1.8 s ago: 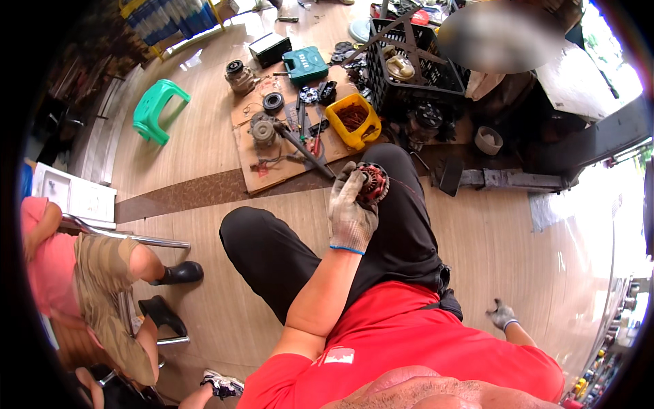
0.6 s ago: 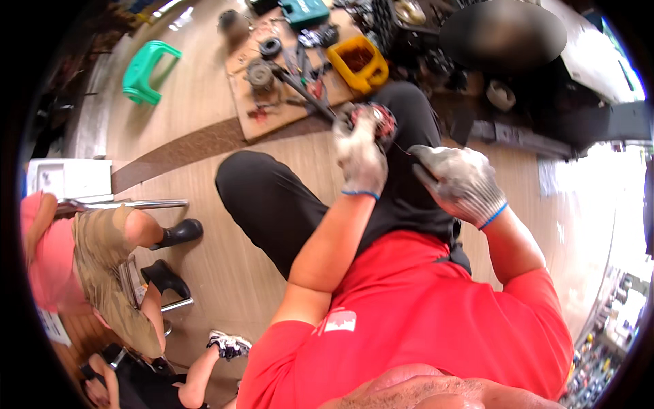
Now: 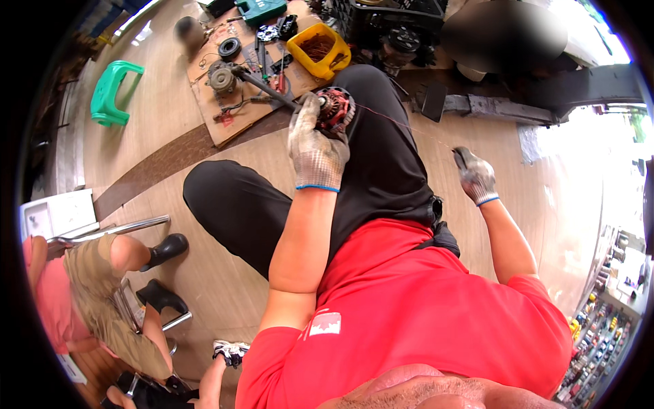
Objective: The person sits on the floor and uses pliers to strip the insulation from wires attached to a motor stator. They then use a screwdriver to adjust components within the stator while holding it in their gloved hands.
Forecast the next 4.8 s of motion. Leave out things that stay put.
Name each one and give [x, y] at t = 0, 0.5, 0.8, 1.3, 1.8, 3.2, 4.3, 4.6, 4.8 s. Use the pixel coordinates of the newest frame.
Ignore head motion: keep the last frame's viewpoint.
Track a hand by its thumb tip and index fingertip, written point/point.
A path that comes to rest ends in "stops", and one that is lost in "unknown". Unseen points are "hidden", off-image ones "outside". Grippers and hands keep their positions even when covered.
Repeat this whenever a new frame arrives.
round motor stator with red copper windings: [333, 109] [343, 113] [351, 115] [342, 116] [341, 116] [333, 112] [280, 109] [290, 109] [301, 109]
thin copper wire strand: [399, 124] [406, 146] [400, 133] hidden hidden [390, 134] [370, 99] [356, 130] [348, 137]
left hand: [306, 98]/[313, 94] [323, 103]/[320, 97] [334, 105]/[328, 97] [324, 107]/[319, 97] [329, 102]/[321, 99] [316, 101]/[309, 95] [247, 100]/[276, 84] [265, 94]/[289, 83] [282, 94]/[299, 80]
right hand: [456, 155]/[457, 150] [498, 296]/[492, 285] [477, 152]/[480, 133] [373, 133]/[364, 123] [387, 144]/[382, 127] [523, 172]/[528, 167] [510, 132]/[511, 124] [561, 212]/[565, 216] [561, 235]/[565, 239]

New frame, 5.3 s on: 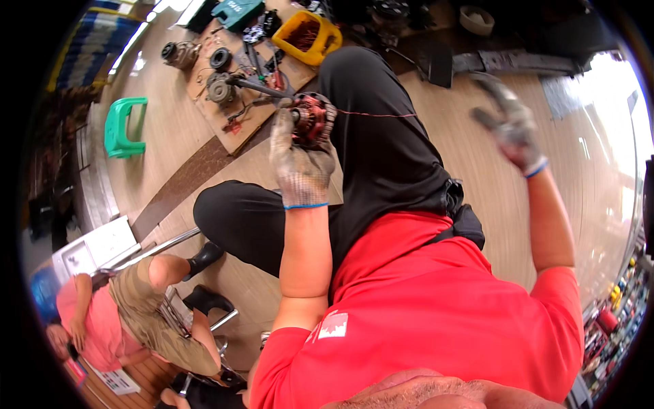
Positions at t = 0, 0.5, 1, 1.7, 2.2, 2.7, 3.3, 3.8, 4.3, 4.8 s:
round motor stator with red copper windings: [311, 120] [313, 124] [304, 111] [288, 116] [293, 116] [293, 123] [294, 117] [315, 114] [335, 117] [306, 114]
thin copper wire strand: [388, 116] [338, 89] [364, 133] [395, 104] [367, 127] [348, 129] [326, 131] [379, 89] [404, 83] [389, 120]
left hand: [277, 114]/[289, 104] [290, 119]/[286, 107] [280, 110]/[278, 104] [263, 118]/[262, 108] [267, 117]/[265, 107] [269, 123]/[267, 110] [274, 110]/[269, 107] [289, 105]/[292, 96] [313, 104]/[317, 93] [283, 106]/[284, 99]
right hand: [491, 111]/[485, 81] [340, 81]/[333, 60] [397, 162]/[405, 148] [503, 151]/[507, 146] [498, 111]/[500, 99] [318, 122]/[307, 86] [352, 149]/[346, 130] [418, 61]/[412, 45] [441, 36]/[430, 16] [498, 165]/[497, 153]

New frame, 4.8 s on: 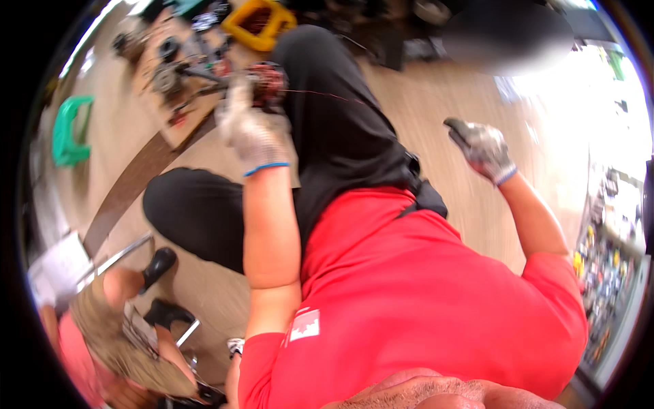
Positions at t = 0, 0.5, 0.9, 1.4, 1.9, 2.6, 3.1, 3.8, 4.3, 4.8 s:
round motor stator with red copper windings: [264, 86] [258, 83] [259, 81] [260, 85] [254, 84] [240, 91] [281, 75] [285, 74] [267, 72] [282, 71]
thin copper wire strand: [342, 98] [354, 133] [337, 93] hidden hidden [328, 62] hidden hidden hidden hidden
left hand: [241, 77]/[241, 71] [232, 79]/[230, 70] [238, 75]/[230, 72] [257, 77]/[240, 73] [262, 73]/[239, 69] [214, 85]/[214, 79] [269, 60]/[261, 57] [274, 62]/[262, 53] [264, 57]/[248, 58] [266, 57]/[260, 55]
right hand: [454, 136]/[452, 126] [476, 263]/[472, 259] [386, 61]/[379, 38] [280, 84]/[278, 80] [300, 99]/[310, 96] [391, 66]/[391, 61] [471, 116]/[472, 114] [315, 66]/[301, 59] [356, 79]/[343, 70] [427, 107]/[422, 96]

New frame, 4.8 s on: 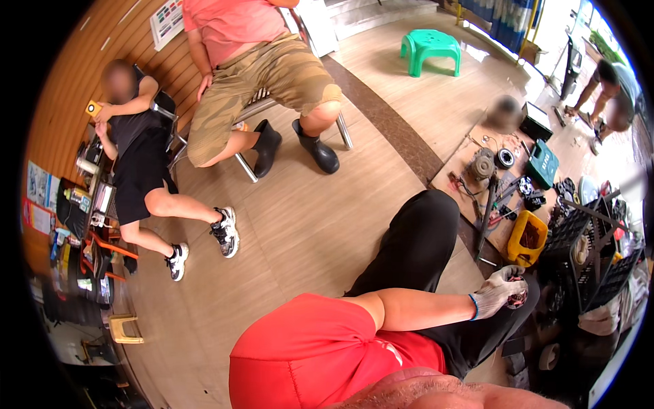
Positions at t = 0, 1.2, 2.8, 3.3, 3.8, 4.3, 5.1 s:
round motor stator with red copper windings: [516, 291] [512, 297] [506, 284] [509, 269] [514, 283] [509, 287] [514, 282]
thin copper wire strand: hidden [492, 333] hidden [498, 317] [506, 328] [528, 299] [505, 322]
left hand: [527, 281]/[524, 272] [520, 286]/[520, 276] [513, 272]/[515, 262] [514, 254]/[514, 246] [519, 268]/[522, 258] [518, 276]/[521, 265] [518, 268]/[524, 261]
right hand: [478, 383]/[485, 377] outside [504, 331]/[507, 325] [482, 377]/[483, 376] [515, 354]/[537, 343] [537, 306]/[543, 294] [496, 370]/[499, 367]

